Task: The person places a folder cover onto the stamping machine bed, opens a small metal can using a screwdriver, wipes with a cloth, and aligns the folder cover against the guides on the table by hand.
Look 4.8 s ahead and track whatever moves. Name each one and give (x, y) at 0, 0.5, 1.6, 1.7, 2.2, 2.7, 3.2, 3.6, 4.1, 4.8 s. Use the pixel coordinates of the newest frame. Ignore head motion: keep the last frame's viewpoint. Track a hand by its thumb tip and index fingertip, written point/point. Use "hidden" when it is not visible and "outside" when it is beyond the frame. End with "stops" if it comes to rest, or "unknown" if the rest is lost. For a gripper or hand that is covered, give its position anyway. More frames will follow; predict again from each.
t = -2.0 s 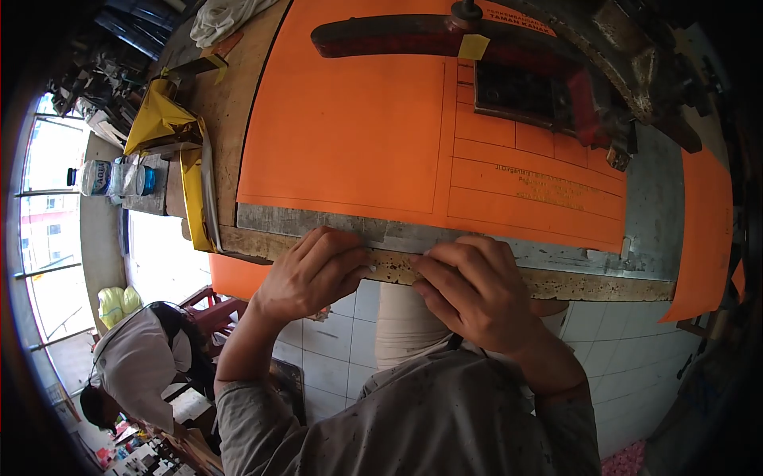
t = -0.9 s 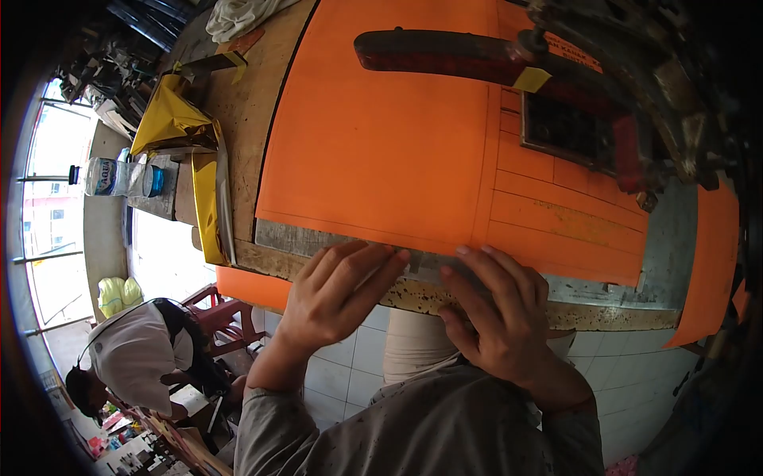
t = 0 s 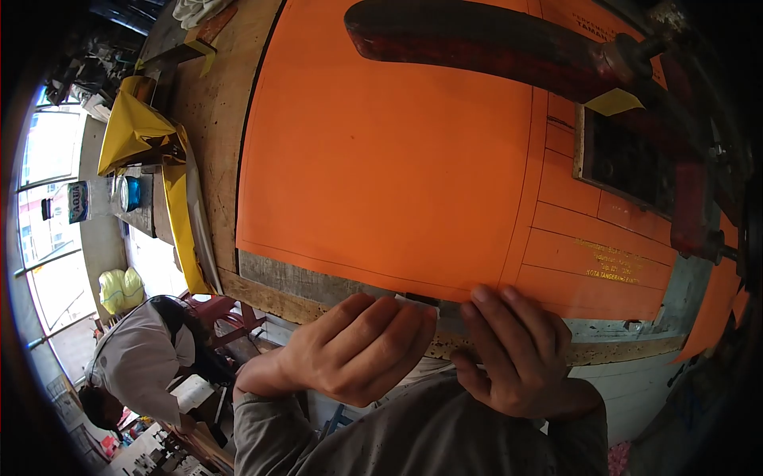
orange folder cover with gold lettering: (477, 167) (477, 168) (501, 156) (503, 153) (530, 161) (530, 161) (530, 161) (534, 173) stops
small white guide tab: (416, 303) (417, 302) (428, 303) (431, 306) (429, 308) stops
left hand: (404, 326)/(426, 311) (403, 323)/(428, 310) (424, 345)/(430, 307) (427, 345)/(438, 311) (448, 345)/(440, 318) (449, 341)/(434, 314) (451, 354)/(424, 309) (490, 356)/(472, 284) (475, 355)/(456, 283) unknown
right hand: (457, 358)/(472, 311) (457, 357)/(468, 311) (457, 358)/(469, 308) (455, 359)/(469, 311) (599, 376)/(630, 355) (629, 362)/(658, 343) (634, 358)/(659, 326) (633, 336)/(654, 303) stops

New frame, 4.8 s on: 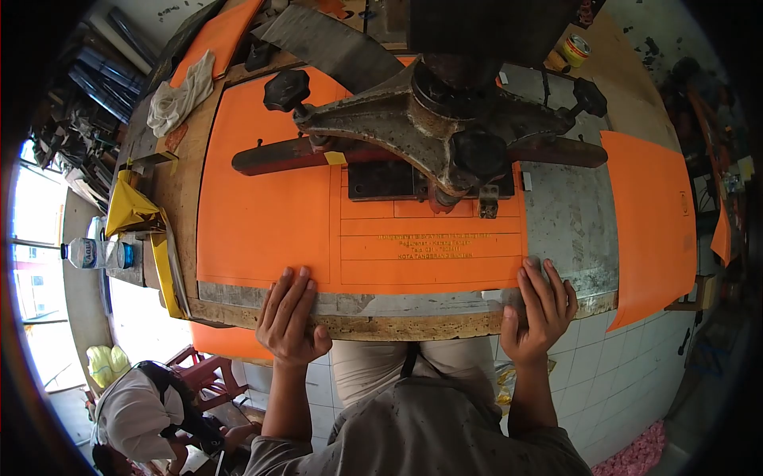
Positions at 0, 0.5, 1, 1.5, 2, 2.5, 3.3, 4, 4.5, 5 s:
orange folder cover with gold lettering: (343, 205) (343, 205) (346, 203) (346, 205) (344, 205) (340, 209) (334, 215) (332, 220) (335, 216) (340, 207)
right hand: (510, 305)/(520, 273) (511, 305)/(520, 273) (520, 310)/(551, 274) (519, 311)/(530, 284) (521, 309)/(528, 284) (521, 307)/(526, 285) (515, 304)/(530, 282) (514, 310)/(530, 289) (513, 308)/(529, 283) (509, 301)/(524, 276)

